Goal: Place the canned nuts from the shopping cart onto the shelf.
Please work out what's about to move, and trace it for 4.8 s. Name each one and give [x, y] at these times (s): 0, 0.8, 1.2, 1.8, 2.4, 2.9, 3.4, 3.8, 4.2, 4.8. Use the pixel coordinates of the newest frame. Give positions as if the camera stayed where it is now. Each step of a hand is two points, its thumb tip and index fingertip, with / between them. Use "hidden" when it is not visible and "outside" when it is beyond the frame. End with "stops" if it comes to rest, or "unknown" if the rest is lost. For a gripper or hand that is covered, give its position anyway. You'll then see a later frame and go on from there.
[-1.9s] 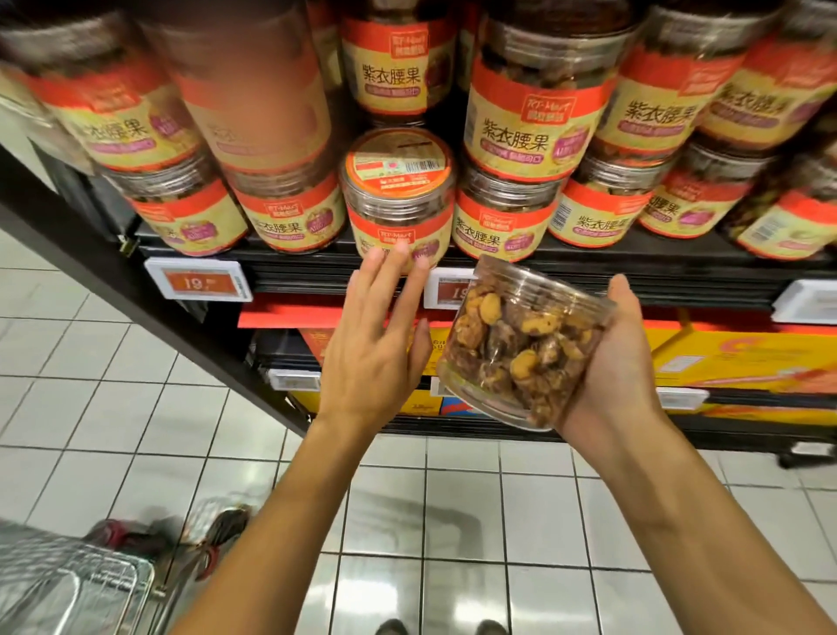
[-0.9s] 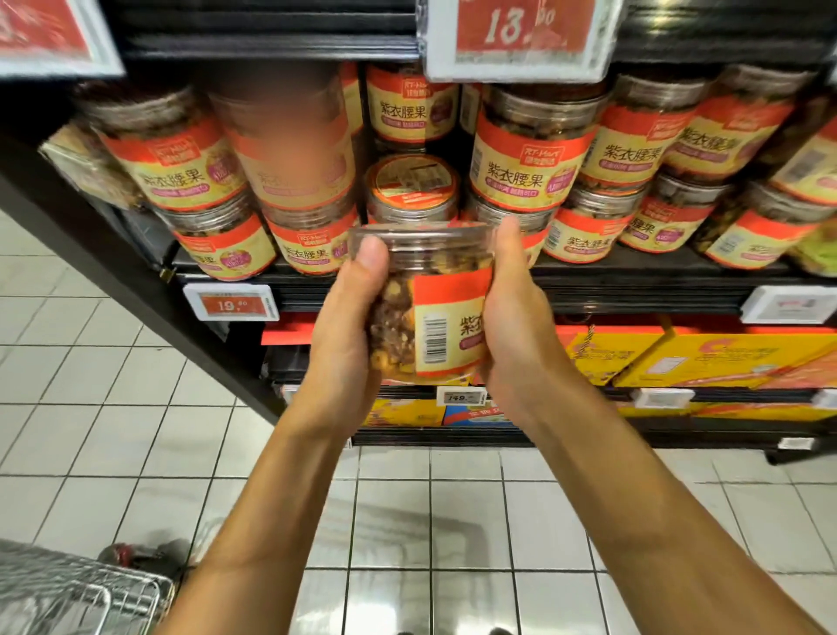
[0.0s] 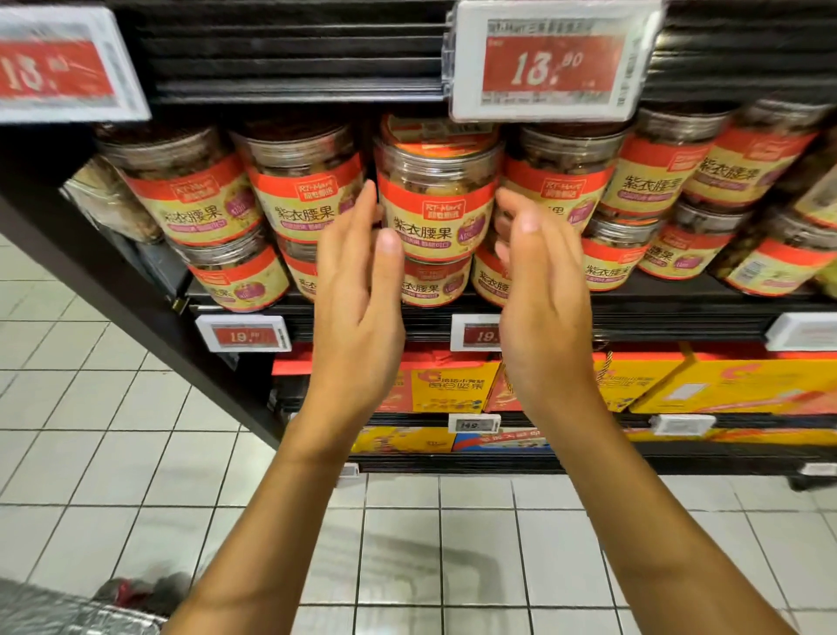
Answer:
left hand: [377, 234]/[374, 189] [100, 501]/[188, 455] unknown
right hand: [519, 219]/[488, 194] [354, 311]/[296, 339] unknown

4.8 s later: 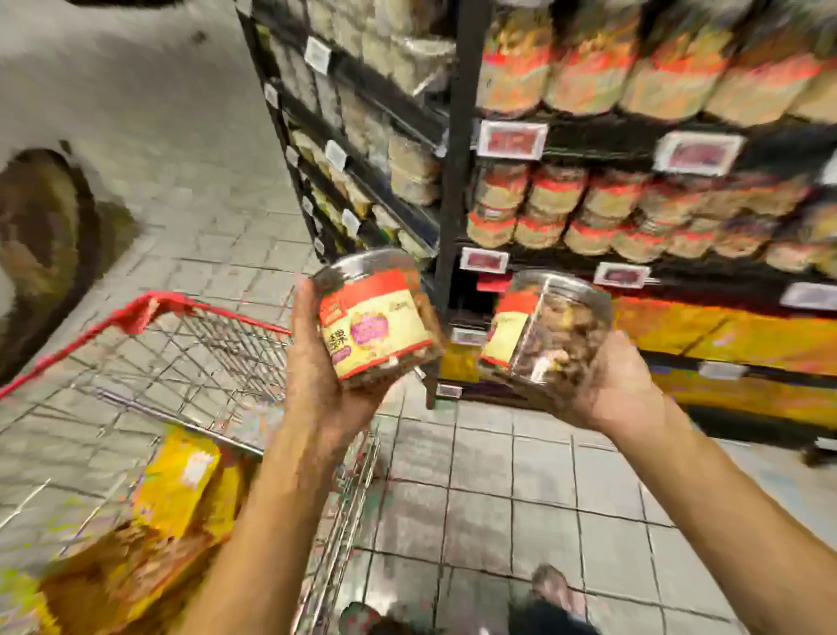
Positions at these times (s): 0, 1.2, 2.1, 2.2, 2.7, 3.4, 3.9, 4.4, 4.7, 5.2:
clear cashew jar with orange and yellow label: [545, 335] [588, 276] [573, 289] [569, 278] [559, 270] [528, 226] [518, 193] [520, 183] stops
clear cashew jar with orange and yellow label: [375, 318] [512, 234] [506, 218] [503, 218] [508, 228] stops
left hand: [315, 275]/[390, 274] [520, 213]/[490, 207] [514, 269]/[504, 243] [514, 268]/[508, 240] [505, 241]/[513, 234] [494, 210]/[504, 211] [490, 201]/[494, 185] [497, 203]/[501, 189] [496, 204]/[503, 190] [444, 333]/[465, 325]
right hand: [569, 307]/[571, 334] [599, 261]/[584, 257] [595, 268]/[557, 268] [591, 259]/[555, 259] [587, 246]/[549, 245] [561, 249]/[541, 238] [556, 189]/[535, 177] [547, 205]/[528, 197] [545, 205]/[529, 198] [533, 274]/[507, 282]

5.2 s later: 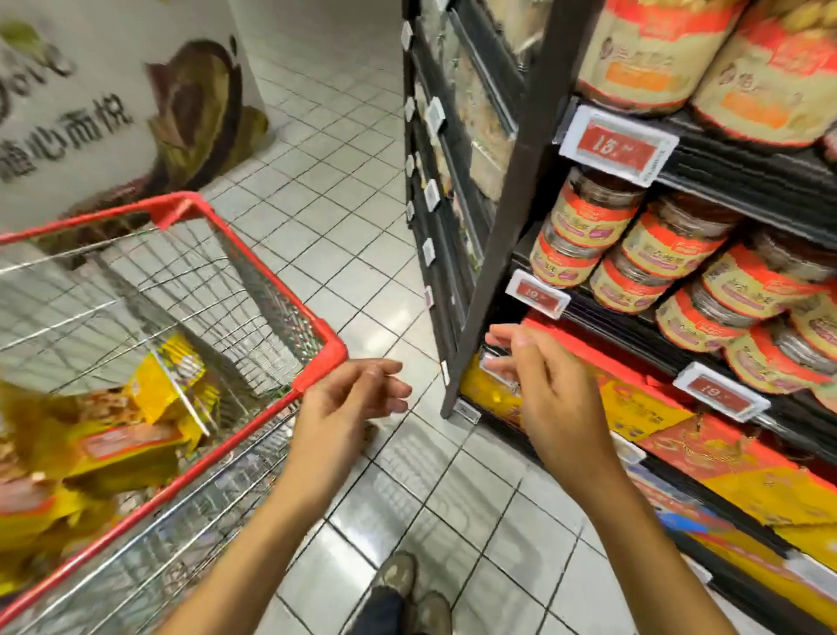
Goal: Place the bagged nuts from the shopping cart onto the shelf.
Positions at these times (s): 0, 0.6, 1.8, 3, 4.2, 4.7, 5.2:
metal shopping cart with red trim: [131, 406] [131, 406] outside hidden hidden hidden hidden
right hand: [520, 339]/[483, 334] outside unknown

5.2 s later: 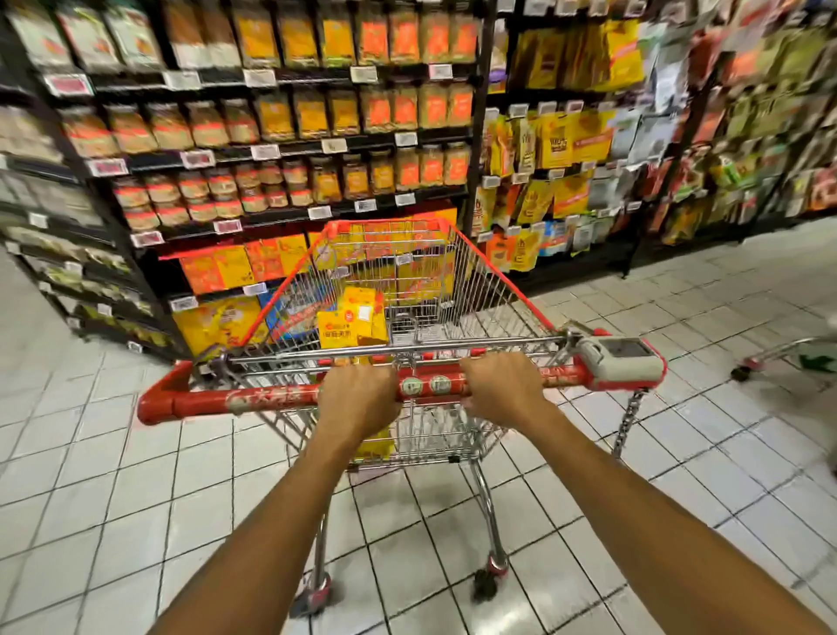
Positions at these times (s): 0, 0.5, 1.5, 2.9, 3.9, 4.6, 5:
metal shopping cart with red trim: [392, 327] [439, 299] [469, 283] [459, 313] stops
left hand: [398, 393]/[381, 384] [506, 321]/[490, 320] [610, 273]/[597, 274] [721, 237]/[732, 235] [549, 204]/[550, 198] [496, 299]/[496, 301] [459, 337]/[463, 346]
right hand: [453, 388]/[465, 376] [547, 315]/[555, 308] [637, 265]/[636, 257] [757, 250]/[753, 252] [541, 182]/[545, 185] [439, 268]/[445, 270] [422, 295]/[424, 302]

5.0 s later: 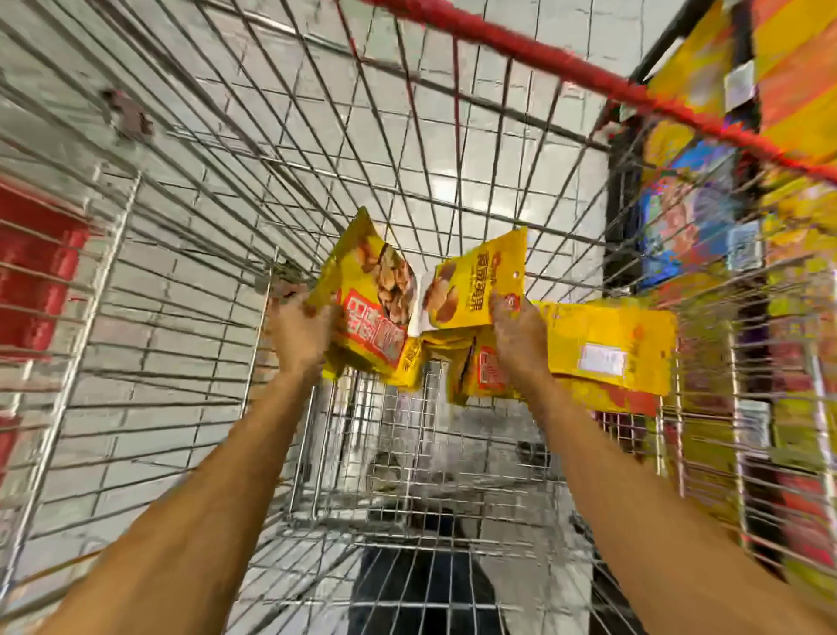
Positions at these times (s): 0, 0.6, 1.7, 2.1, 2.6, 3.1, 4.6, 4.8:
yellow mixed nuts bag with red label: [370, 295] [314, 392] hidden hidden hidden hidden hidden hidden
yellow and white macadamia bag: [473, 285] [681, 331] hidden hidden hidden hidden hidden hidden
left hand: [331, 296]/[320, 301] [274, 239]/[264, 289] unknown
right hand: [497, 288]/[491, 302] [698, 290]/[733, 360] unknown

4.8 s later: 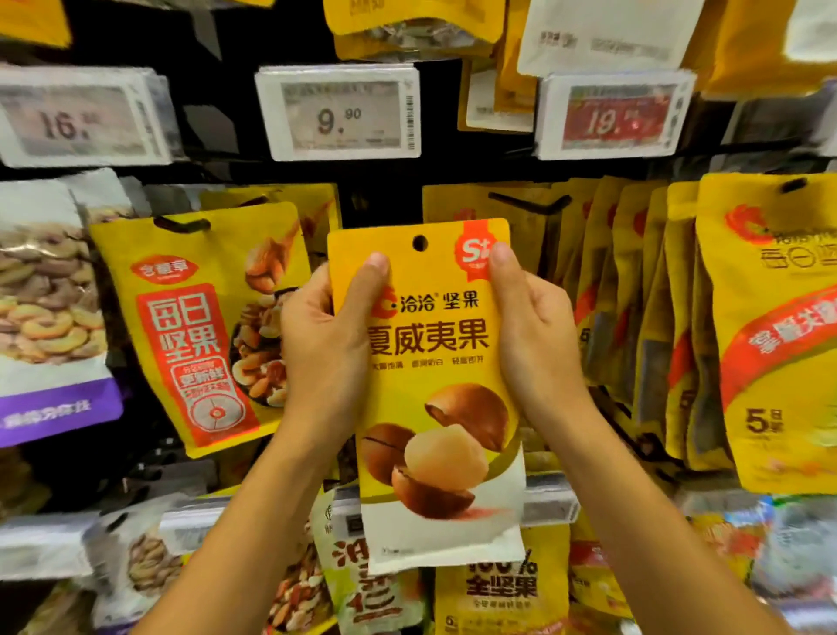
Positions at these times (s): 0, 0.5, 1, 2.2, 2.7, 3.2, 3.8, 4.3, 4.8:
yellow and white macadamia bag: [429, 393] [381, 354] [377, 334] hidden hidden hidden hidden hidden hidden
left hand: [377, 257]/[401, 283] [331, 223]/[326, 255] [328, 207]/[335, 240] unknown
right hand: [491, 253]/[445, 302] [422, 219]/[402, 270] [413, 209]/[401, 265] unknown

